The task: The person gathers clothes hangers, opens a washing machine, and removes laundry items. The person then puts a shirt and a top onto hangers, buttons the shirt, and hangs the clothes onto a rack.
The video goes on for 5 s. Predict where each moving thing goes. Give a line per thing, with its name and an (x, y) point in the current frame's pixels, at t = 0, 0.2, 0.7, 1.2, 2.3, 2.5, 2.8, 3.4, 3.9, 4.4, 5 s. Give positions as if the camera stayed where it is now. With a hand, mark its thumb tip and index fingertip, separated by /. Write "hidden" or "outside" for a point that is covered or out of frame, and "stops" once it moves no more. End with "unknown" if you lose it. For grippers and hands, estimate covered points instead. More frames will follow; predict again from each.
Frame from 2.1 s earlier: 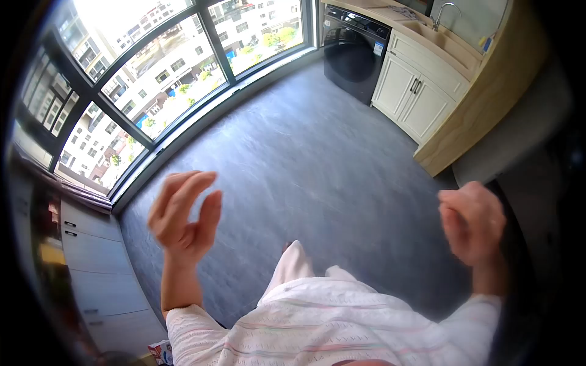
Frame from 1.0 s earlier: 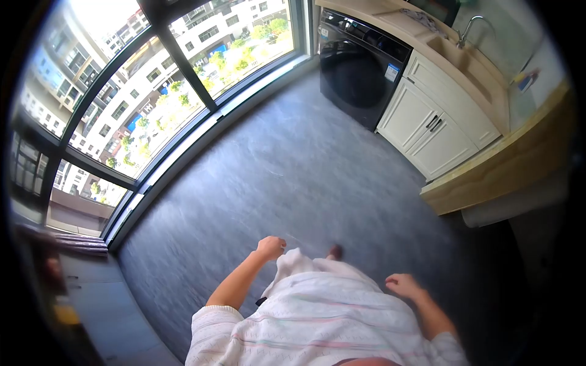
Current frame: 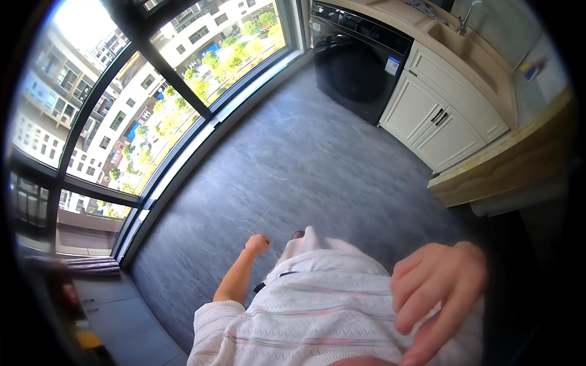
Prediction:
left hand: (266, 245)/(269, 243) (269, 245)/(272, 244) (276, 240)/(277, 238) (270, 238)/(273, 236) (278, 249)/(277, 250) (275, 246)/(273, 249) (265, 242)/(264, 247) (261, 241)/(261, 245) (266, 243)/(264, 247) (273, 247)/(271, 252) (274, 245)/(272, 251)
right hand: (413, 339)/(407, 357) (426, 331)/(423, 350) (423, 318)/(419, 341) (401, 320)/(384, 334) (360, 265)/(359, 264) (355, 263)/(355, 263) (351, 262)/(351, 264) (341, 257)/(342, 260) (355, 263)/(356, 265) (360, 265)/(359, 269) (361, 266)/(361, 269)

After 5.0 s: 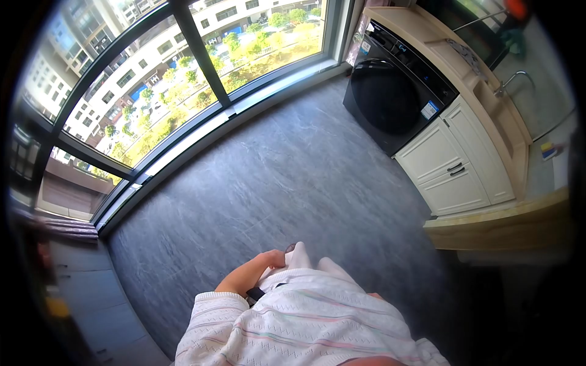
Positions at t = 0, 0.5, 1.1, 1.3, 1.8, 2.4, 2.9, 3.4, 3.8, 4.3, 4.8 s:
left hand: (281, 265)/(277, 268) (278, 264)/(275, 266) (265, 259)/(260, 259) (267, 254)/(262, 254) (316, 202)/(312, 205) (317, 142)/(315, 145) (305, 146)/(301, 150) (311, 158)/(307, 161) (323, 159)/(320, 162) (405, 97)/(410, 95) (412, 99)/(415, 98)
right hand: (360, 297)/(358, 299) (357, 294)/(355, 298) (351, 283)/(348, 284) (355, 274)/(352, 277) (400, 211)/(397, 215) (451, 66)/(451, 67) (456, 73)/(458, 77) (455, 70)/(456, 73) stops

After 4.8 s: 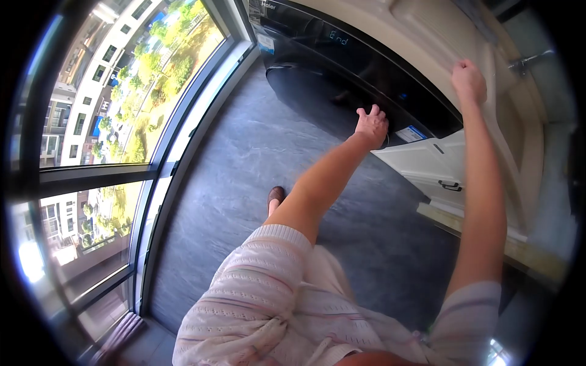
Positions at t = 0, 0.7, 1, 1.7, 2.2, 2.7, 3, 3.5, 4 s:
bunch of pale green and pink hangers: hidden (248, 5) (248, 5) (248, 5) (248, 5) outside outside outside outside
left hand: (377, 132)/(383, 122) (331, 153)/(343, 140) (259, 143)/(269, 131) (242, 57)/(247, 51) (262, 6)/outside (274, 0)/outside stops
right hand: (460, 65)/(460, 66) (464, 66)/(467, 69) (467, 71)/(469, 72) (469, 77)/(468, 79) outside/(373, 0) stops

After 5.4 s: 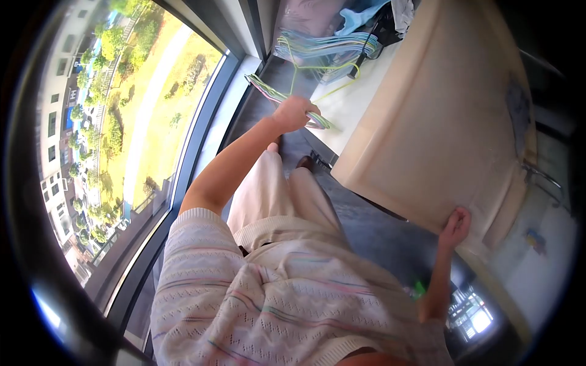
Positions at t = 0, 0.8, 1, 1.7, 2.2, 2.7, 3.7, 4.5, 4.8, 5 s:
bunch of pale green and pink hangers: (287, 102) (247, 90) (378, 90) (479, 96) (475, 105) (473, 97) (475, 87) stops
bunch of mostly blue hangers: (325, 48) (325, 48) (325, 48) (325, 48) (325, 48) (325, 48) (322, 47) (315, 66) (315, 71) (312, 78)
left hand: (308, 115)/(319, 113) (262, 67)/(268, 60) (438, 142)/(438, 137) (477, 173)/(482, 171) (477, 168)/(482, 164) (454, 41)/(458, 32) (345, 61)/(346, 39) (336, 66)/(343, 62) (336, 72)/(343, 66) (334, 78)/(342, 72)
right hand: (458, 213)/(458, 210) (456, 210)/(456, 208) (456, 212)/(457, 210) (452, 214)/(455, 213) (477, 200)/(475, 195) (475, 149)/(479, 151) (460, 200)/(465, 196) stops

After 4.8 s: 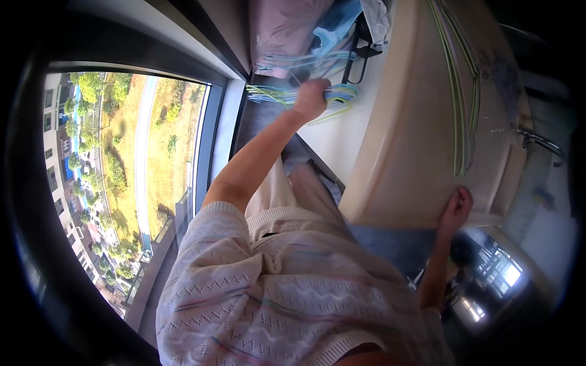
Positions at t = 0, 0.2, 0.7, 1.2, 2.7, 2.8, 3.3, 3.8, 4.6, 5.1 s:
bunch of mostly blue hangers: (302, 93) (300, 101) (280, 134) (289, 223) (324, 288) (369, 281) (498, 185) (488, 175) (483, 167) (484, 172)
lime green hanger: (316, 110) (311, 108) (287, 147) (284, 237) (323, 313) (374, 313) (511, 226) (496, 211) (491, 205) (492, 211)
left hand: (323, 96)/(328, 88) (322, 102)/(328, 94) (306, 141)/(311, 133) (322, 233)/(324, 227) (376, 315)/(381, 317) (390, 319)/(396, 322) (366, 292)/(371, 290) (336, 279)/(339, 276) (325, 269)/(328, 265) (322, 267)/(324, 262)
right hand: (457, 194)/(460, 189) (457, 193)/(460, 189) (456, 190)/(460, 184) (364, 260)/(362, 248) (379, 293)/(378, 292) (409, 288)/(409, 288) (485, 221)/(483, 218) (479, 221)/(478, 219) (484, 220)/(483, 219) (485, 222)/(484, 221)

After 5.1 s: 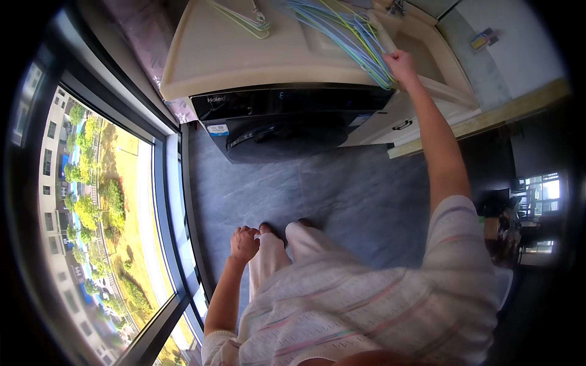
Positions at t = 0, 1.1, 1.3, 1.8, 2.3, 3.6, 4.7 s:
black washing machine door: (286, 144) (286, 144) (286, 144) (286, 144) (286, 144) (286, 144) (220, 220)
bunch of mostly blue hangers: (348, 38) (361, 36) (363, 35) (356, 37) (353, 35) (371, 67) (371, 67)
lime green hanger: (360, 34) (365, 42) (374, 37) (371, 20) (354, 33) hidden hidden
left hand: (256, 240)/(258, 234) (351, 48)/(351, 51) (350, 50)/(351, 54) (353, 51)/(345, 53) (351, 49)/(337, 48) (290, 246)/(290, 242) (192, 234)/(183, 235)
right hand: (383, 56)/(388, 61) (387, 52)/(382, 53) (394, 55)/(390, 54) (393, 33)/(386, 32) (372, 44)/(370, 43) (334, 141)/(344, 131) (297, 129)/(297, 125)

